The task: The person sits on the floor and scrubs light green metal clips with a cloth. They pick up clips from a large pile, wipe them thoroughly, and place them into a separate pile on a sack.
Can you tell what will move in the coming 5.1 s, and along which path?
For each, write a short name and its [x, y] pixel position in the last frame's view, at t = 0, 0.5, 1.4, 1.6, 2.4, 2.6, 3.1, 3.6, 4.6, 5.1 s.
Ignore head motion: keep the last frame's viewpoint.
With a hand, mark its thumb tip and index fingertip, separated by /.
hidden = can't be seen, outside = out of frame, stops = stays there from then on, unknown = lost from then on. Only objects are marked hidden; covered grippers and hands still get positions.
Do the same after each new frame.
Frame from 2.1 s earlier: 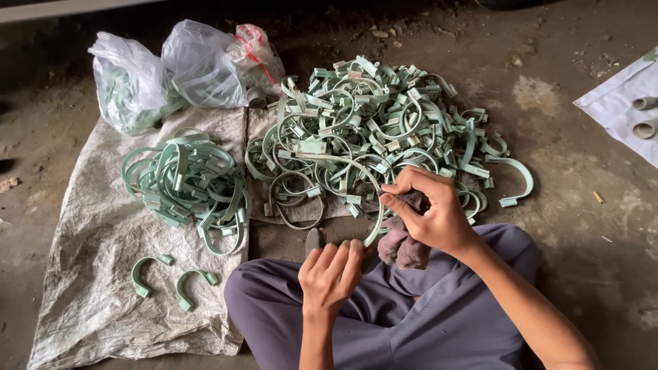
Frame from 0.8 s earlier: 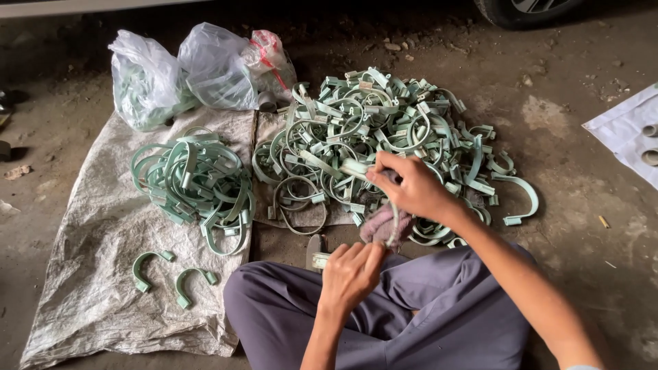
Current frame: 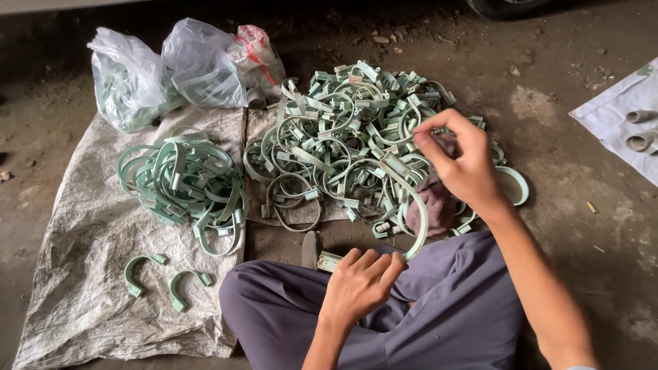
mauve cleaning cloth: [430, 206] [428, 261] [370, 261] [380, 262] [376, 263] [369, 261] [365, 268] [368, 265] [370, 256] [385, 227]
light green curved clip: [423, 216] [424, 237] [346, 287] [333, 314] [347, 320] [344, 320] [340, 319] [341, 326] [338, 325] [319, 268]
left hand: [392, 257]/[395, 256] [395, 270]/[413, 253] [332, 227]/[340, 228] [340, 235]/[347, 241] [352, 240]/[346, 262] [346, 240]/[339, 261] [350, 238]/[343, 256] [354, 245]/[350, 263] [349, 248]/[342, 266] [318, 226]/[330, 239]
right hand: [417, 137]/[418, 135] [404, 199]/[414, 199] [380, 224]/[371, 227] [406, 216]/[409, 210] [362, 259]/[365, 231] [357, 245]/[357, 244] [350, 276]/[353, 230] [359, 263]/[360, 233] [361, 261]/[362, 218] [392, 182]/[391, 180]

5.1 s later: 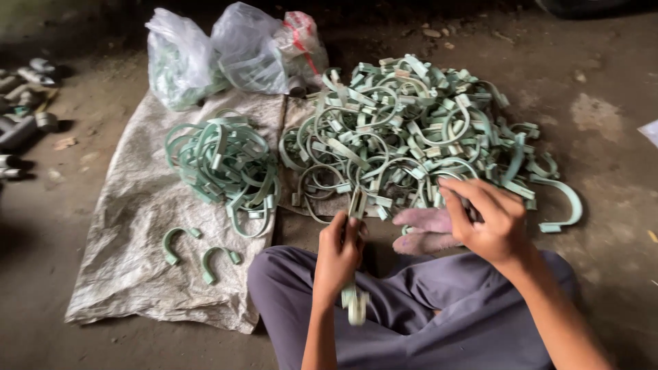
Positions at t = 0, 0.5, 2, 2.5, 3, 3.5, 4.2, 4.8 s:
mauve cleaning cloth: [427, 230] [406, 258] [394, 240] [394, 241] [403, 238] [392, 236] [407, 244] [433, 261]
light green curved clip: [352, 262] [280, 209] [220, 150] stops
left hand: [354, 220]/[364, 235] [244, 199]/[250, 200] [402, 232]/[389, 230] [388, 222]/[386, 220] [393, 226]/[385, 233] [374, 215]/[372, 219] [378, 279]/[387, 261] [400, 229]/[409, 231]
right hand: [440, 185]/[439, 183] [410, 232]/[409, 229] [394, 236]/[397, 219] [396, 233]/[396, 226] [419, 235]/[425, 213] [415, 239]/[420, 246] [445, 219]/[445, 225] [432, 247]/[435, 250]

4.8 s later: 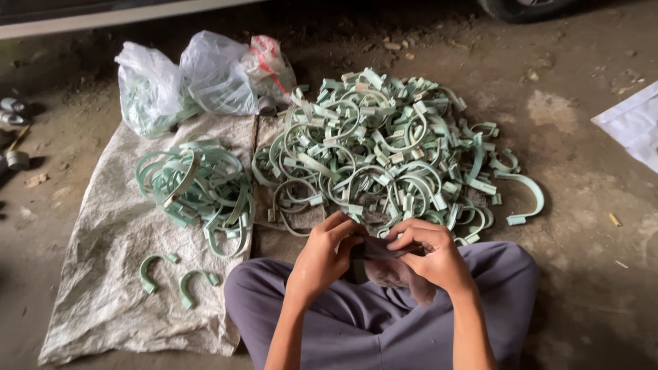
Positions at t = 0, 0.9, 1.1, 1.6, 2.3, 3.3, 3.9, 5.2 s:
mauve cleaning cloth: [391, 263] [396, 282] [412, 277] [462, 214] [445, 219] [386, 256] [392, 244] [376, 273]
light green curved clip: [424, 170] [424, 170] [424, 170] [424, 170] [430, 171] [350, 226] [338, 229] [343, 222]
left hand: [357, 235]/[365, 236] [395, 253]/[369, 229] [375, 247]/[349, 228] [314, 228]/[312, 233] [315, 226]/[316, 235] [349, 251]/[352, 257] [338, 257]/[344, 255] [343, 263]/[348, 262]
right hand: [390, 250]/[393, 252] [399, 272]/[398, 273] [410, 241]/[401, 244] [492, 177]/[490, 177] [440, 187]/[446, 180] [381, 227]/[379, 225] [345, 257]/[338, 241] [358, 227]/[350, 219]

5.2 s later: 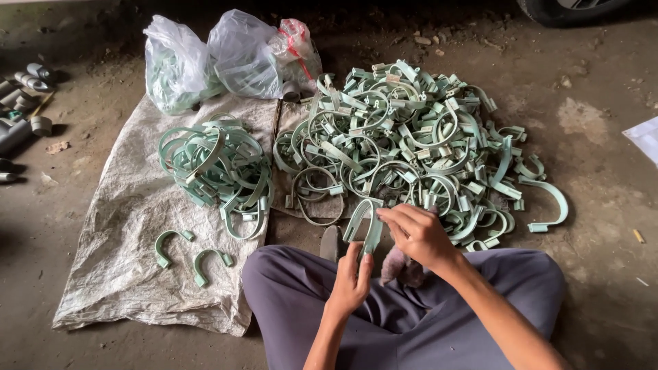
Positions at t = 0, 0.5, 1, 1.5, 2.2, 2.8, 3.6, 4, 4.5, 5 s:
mauve cleaning cloth: [402, 267] [405, 272] [387, 266] [389, 271] [394, 274] [394, 273] [404, 275] [397, 283] [403, 278] [384, 277]
light green curved clip: [368, 214] [370, 214] [374, 223] [372, 224] [372, 223] [378, 228] [388, 244] [378, 237] [374, 247] [369, 241]
right hand: [385, 219]/[380, 211] [385, 218]/[378, 215] [377, 247]/[377, 237] [371, 251]/[368, 238] [370, 243]/[372, 244] [382, 237]/[384, 236] [398, 235]/[399, 233] [382, 249]/[389, 245] [383, 230]/[385, 223] [363, 252]/[363, 256]

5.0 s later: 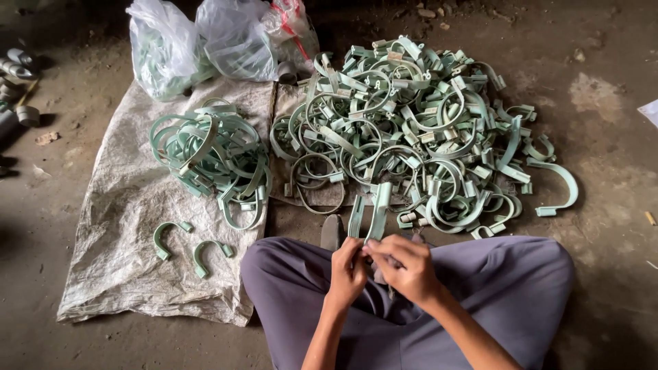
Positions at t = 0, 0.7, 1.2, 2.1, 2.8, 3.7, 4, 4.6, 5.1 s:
mauve cleaning cloth: [389, 271] [414, 271] [406, 283] [421, 237] [410, 241] [448, 193] [398, 223] [385, 257] [381, 249]
light green curved clip: [372, 232] [361, 233] [356, 238] [360, 247] [355, 259] [388, 207] [380, 212] [373, 203] [366, 202]
left hand: [364, 245]/[370, 253] [354, 243]/[364, 253] [347, 239]/[353, 261] [368, 246]/[354, 262] [382, 256]/[365, 271] [355, 254]/[393, 242] [378, 251]/[383, 262] [360, 248]/[366, 257] [351, 254]/[366, 248]
right hand: [366, 245]/[366, 249] [429, 227]/[427, 221] [386, 213]/[387, 209] [425, 203]/[426, 193] [398, 194]/[392, 186] [391, 189]/[392, 182] [385, 189]/[383, 181] [369, 231]/[364, 224] [361, 238]/[357, 234]

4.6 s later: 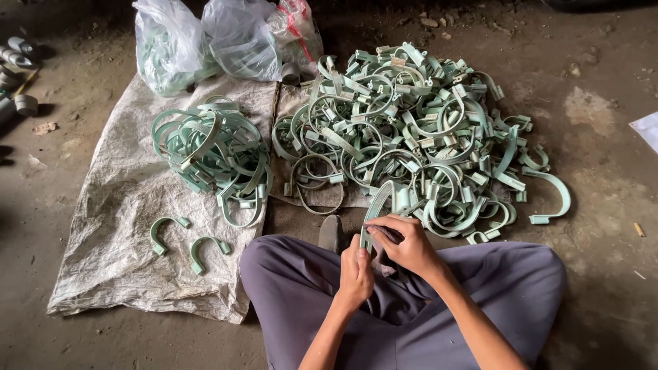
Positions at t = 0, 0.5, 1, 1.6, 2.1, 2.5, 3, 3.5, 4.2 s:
mauve cleaning cloth: [387, 257] [383, 249] [394, 254] [386, 269] [387, 270] [390, 259] [382, 261] [380, 260] [387, 244]
light green curved clip: [376, 203] [369, 202] [371, 205] [374, 205] [374, 206] [373, 208] [371, 209] [376, 209] [369, 216]
left hand: [362, 248]/[367, 257] [353, 252]/[366, 248] [357, 252]/[365, 258] [357, 255]/[369, 255] [358, 255]/[368, 257] [354, 242]/[363, 255] [349, 237]/[354, 255] [354, 234]/[359, 257] [373, 241]/[356, 260]
right hand: [371, 230]/[367, 224] [363, 237]/[359, 233] [376, 233]/[372, 225] [372, 241]/[366, 228] [375, 243]/[364, 232] [371, 239]/[363, 232] [365, 237]/[358, 230] [369, 236]/[361, 230] [379, 205]/[380, 205]

